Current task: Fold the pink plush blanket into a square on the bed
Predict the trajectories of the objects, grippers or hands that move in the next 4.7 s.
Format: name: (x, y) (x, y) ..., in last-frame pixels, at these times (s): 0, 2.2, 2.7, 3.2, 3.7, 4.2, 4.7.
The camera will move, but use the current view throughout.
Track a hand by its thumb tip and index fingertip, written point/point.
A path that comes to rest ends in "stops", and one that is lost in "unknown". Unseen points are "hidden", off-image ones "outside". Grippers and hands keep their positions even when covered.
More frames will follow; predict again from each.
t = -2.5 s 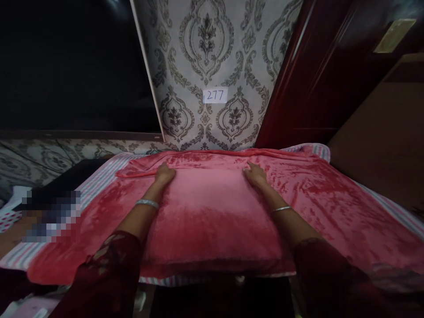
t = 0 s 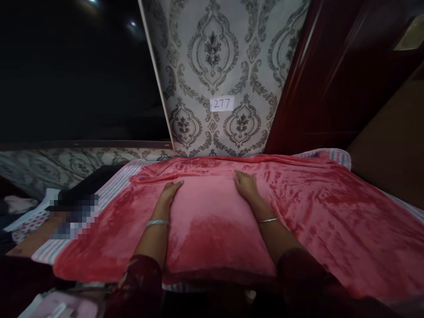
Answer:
folded pink plush blanket: (215, 219) (240, 235) (243, 193) (219, 209) (220, 209) (214, 209) (215, 212)
left hand: (187, 180)/(184, 182) (198, 249)/(209, 243) unknown
right hand: (237, 179)/(234, 171) (300, 208)/(295, 211) (304, 183)/(305, 177) (285, 226)/(284, 218) (261, 198)/(263, 199) (255, 189)/(259, 188) (266, 191)/(268, 195)

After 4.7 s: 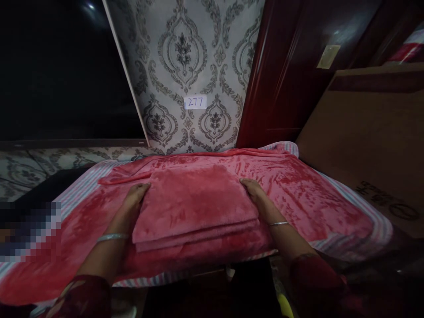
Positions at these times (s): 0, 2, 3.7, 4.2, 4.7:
left hand: (153, 182)/(151, 186) (158, 203)/(149, 209) (151, 235)/(146, 235) (146, 239)/(142, 239) unknown
right hand: (237, 180)/(238, 182) (238, 197)/(235, 196) (255, 212)/(251, 200) (258, 210)/(256, 211) (256, 214)/(260, 218)

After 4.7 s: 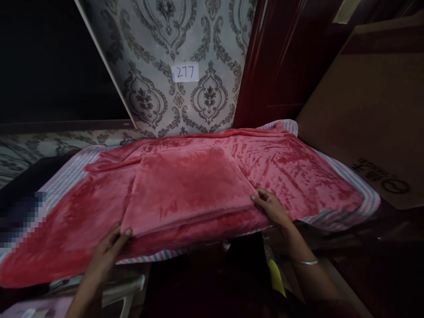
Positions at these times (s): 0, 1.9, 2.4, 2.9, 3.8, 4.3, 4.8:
right hand: (250, 196)/(254, 200) (222, 147)/(220, 153) unknown

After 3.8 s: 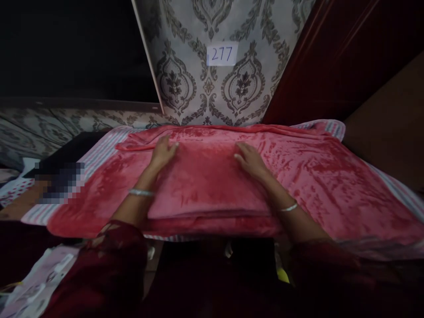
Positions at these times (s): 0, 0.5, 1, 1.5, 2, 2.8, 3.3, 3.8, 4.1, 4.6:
right hand: (235, 156)/(235, 146) (245, 192)/(240, 178) (266, 210)/(265, 189) (273, 200)/(264, 188) (278, 194)/(281, 183) (257, 157)/(253, 152) (244, 145)/(245, 142) (257, 162)/(259, 155) (263, 183)/(265, 170) (268, 193)/(270, 185)

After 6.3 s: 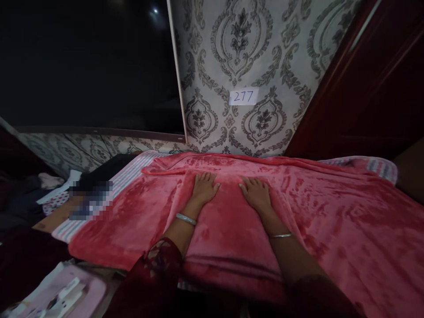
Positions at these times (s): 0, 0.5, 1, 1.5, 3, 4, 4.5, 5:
folded pink plush blanket: (230, 219) (230, 219) (228, 215) (229, 208) (230, 210) (230, 221) stops
left hand: (218, 184)/(215, 175) (195, 175)/(192, 172) (195, 169)/(190, 170) (188, 166)/(188, 170) (187, 169)/(187, 172) (208, 174)/(204, 172) (223, 190)/(219, 177) (224, 211)/(220, 193)
right hand: (241, 185)/(242, 179) (241, 183)/(242, 178) (257, 171)/(259, 175) (264, 173)/(265, 177) (269, 175)/(270, 175) (251, 179)/(249, 179) (260, 192)/(260, 182) (251, 208)/(251, 194)

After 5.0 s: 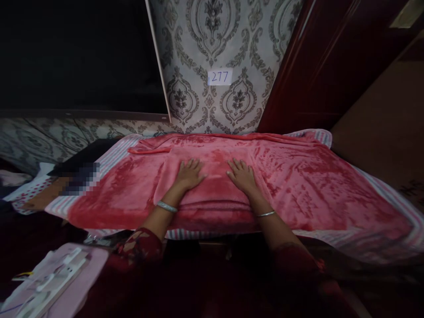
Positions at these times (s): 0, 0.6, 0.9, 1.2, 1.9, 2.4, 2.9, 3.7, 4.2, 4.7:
left hand: (206, 175)/(203, 163) (210, 180)/(208, 166) (228, 194)/(225, 178) unknown
right hand: (228, 172)/(228, 162) (231, 174)/(232, 164) (232, 181)/(234, 170) (232, 181)/(234, 170) (228, 159)/(227, 153) (228, 160)/(227, 154) (229, 158)/(231, 152) (230, 162)/(233, 155) (225, 180)/(226, 168) (224, 180)/(225, 169)

